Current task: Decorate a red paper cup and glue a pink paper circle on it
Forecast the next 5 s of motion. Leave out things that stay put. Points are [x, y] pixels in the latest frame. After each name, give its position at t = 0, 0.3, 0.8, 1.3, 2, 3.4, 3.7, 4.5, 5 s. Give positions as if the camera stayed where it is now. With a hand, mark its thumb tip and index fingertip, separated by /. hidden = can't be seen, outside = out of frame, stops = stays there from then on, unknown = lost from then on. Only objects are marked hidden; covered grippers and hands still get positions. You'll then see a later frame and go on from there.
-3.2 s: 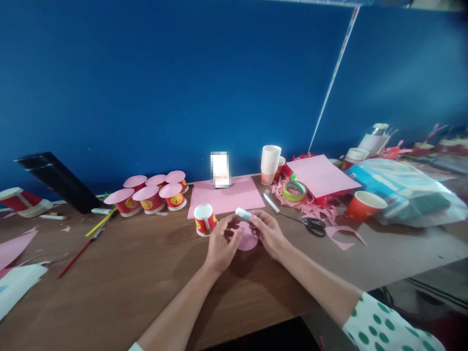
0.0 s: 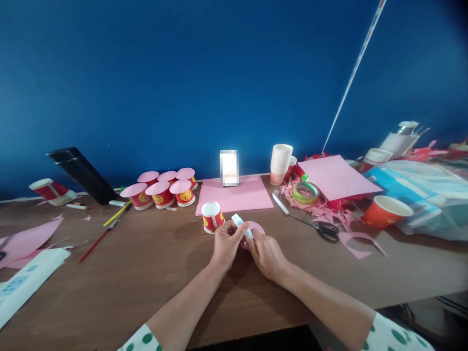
white glue stick: [243, 227] [243, 227] [242, 226] [266, 212] [256, 225] [255, 230] [253, 232] [254, 231] [263, 234]
left hand: [246, 224]/[240, 234] [247, 225]/[241, 233] [246, 224]/[242, 232] [242, 226]/[247, 226] [240, 236]/[248, 232] stops
right hand: [247, 237]/[249, 242] [248, 236]/[249, 243] [245, 238]/[246, 238] [267, 215]/[269, 211] [258, 221]/[259, 224] [254, 232]/[254, 227] [251, 237]/[249, 229] [250, 236]/[250, 229] [260, 229]/[262, 236]

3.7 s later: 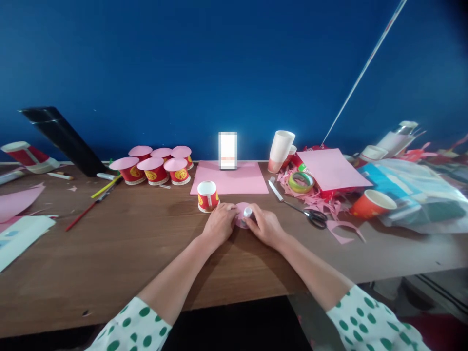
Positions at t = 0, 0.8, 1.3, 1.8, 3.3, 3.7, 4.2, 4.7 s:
white glue stick: [247, 214] [249, 213] [257, 216] [250, 213] [249, 213] [255, 214] stops
right hand: [245, 218]/[243, 211] [244, 217]/[244, 211] [254, 211]/[256, 218] [247, 217]/[247, 215] [246, 218]/[246, 213] [251, 218]/[254, 217] [252, 212]/[253, 212] [250, 212]/[252, 216]

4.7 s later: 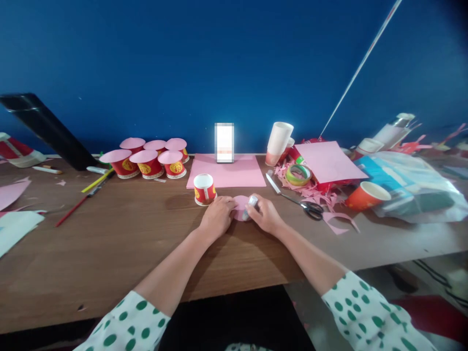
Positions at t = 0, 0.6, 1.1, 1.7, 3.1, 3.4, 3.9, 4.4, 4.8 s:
white glue stick: [251, 204] [273, 182] [271, 186] [273, 187] hidden hidden hidden hidden hidden
pink paper circle: [241, 209] [241, 209] [241, 209] [241, 209] [255, 199] [255, 188] [249, 190] stops
left hand: [232, 211]/[239, 206] [235, 207]/[236, 197] [237, 209]/[239, 202] [236, 206]/[240, 203] [254, 205]/[248, 198] [253, 192]/[247, 191] [246, 192]/[241, 192] [251, 194]/[244, 190] [251, 194]/[244, 191]
right hand: [248, 204]/[250, 209] [275, 188]/[274, 183] [274, 190]/[275, 187] [275, 191]/[278, 188] [261, 190]/[263, 185] [266, 186]/[264, 185] [258, 192]/[258, 195] stops

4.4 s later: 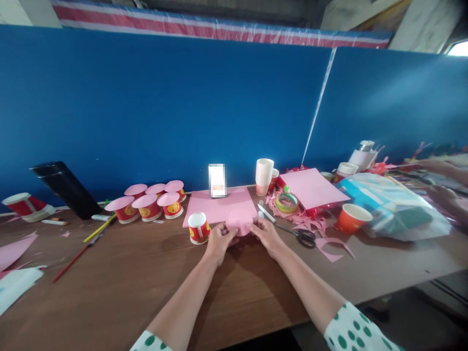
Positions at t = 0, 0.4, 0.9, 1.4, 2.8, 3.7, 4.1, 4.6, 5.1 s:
left hand: [241, 228]/[235, 225] [241, 229]/[236, 226] [242, 229]/[235, 224] [241, 228]/[230, 219] [237, 223]/[226, 215] [243, 231]/[231, 216] stops
right hand: [247, 224]/[250, 227] [247, 224]/[251, 227] [246, 224]/[251, 227] [243, 229]/[245, 224] [243, 232]/[245, 219] [244, 230]/[246, 218] [244, 230]/[246, 219] [243, 233]/[244, 221] [242, 235]/[243, 222]

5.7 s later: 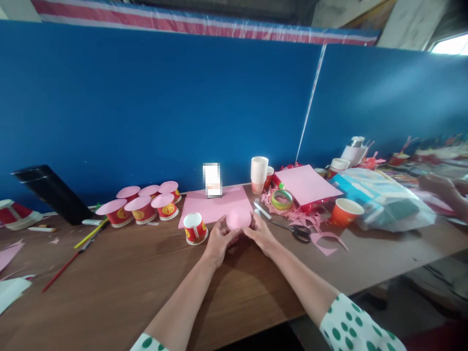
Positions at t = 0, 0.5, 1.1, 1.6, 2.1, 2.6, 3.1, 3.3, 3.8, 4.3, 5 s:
pink paper circle: [238, 218] [243, 215] [240, 216] [236, 216] [238, 217] [239, 218] [238, 220] [239, 220] [248, 217] [245, 202] [242, 207]
left hand: [240, 229]/[228, 214] [237, 228]/[228, 215] [223, 217]/[230, 220] [229, 221]/[229, 224] [232, 222]/[231, 225] [233, 223]/[233, 226] [242, 231]/[239, 223] [243, 232]/[239, 221] [241, 229]/[236, 219] [244, 230]/[240, 224] [243, 230]/[241, 225]
right hand: [241, 227]/[244, 215] [245, 222]/[249, 213] [243, 224]/[246, 213] [243, 225]/[243, 215] [241, 227]/[242, 215] [243, 224]/[245, 213] [241, 226]/[244, 214] [241, 226]/[244, 213] [250, 218]/[253, 210] [244, 204]/[249, 194] [275, 221]/[272, 213]

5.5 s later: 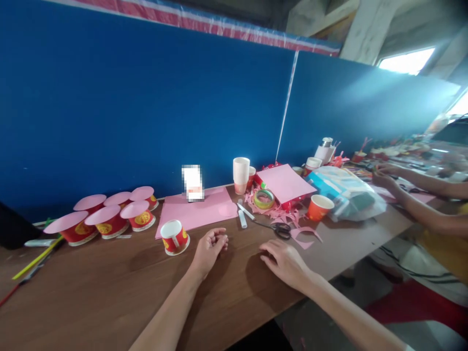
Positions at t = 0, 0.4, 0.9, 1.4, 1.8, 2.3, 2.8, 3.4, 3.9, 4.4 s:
white glue stick: [243, 219] [243, 219] [243, 219] [243, 219] [242, 216] [240, 217] [240, 216] [237, 207] [226, 218] [229, 216]
red paper cup with yellow emblem: [174, 238] [174, 238] [174, 238] [174, 238] [174, 238] [174, 238] [176, 237] [200, 237] [203, 237] [204, 236]
left hand: [227, 237]/[225, 231] [229, 240]/[228, 234] [230, 243]/[230, 236] [232, 243]/[232, 237] [231, 243]/[232, 237] [215, 251]/[217, 244] [185, 232]/[167, 224] [204, 239]/[195, 222] [205, 241]/[197, 220] [197, 235]/[193, 220]
right hand: [266, 255]/[260, 252] [260, 225]/[254, 219] [252, 217]/[248, 214] [250, 215]/[248, 209] [244, 220]/[242, 212] [243, 220]/[241, 213] [242, 219]/[241, 213] [236, 208]/[237, 205] [226, 219]/[225, 215] [229, 217]/[228, 213]

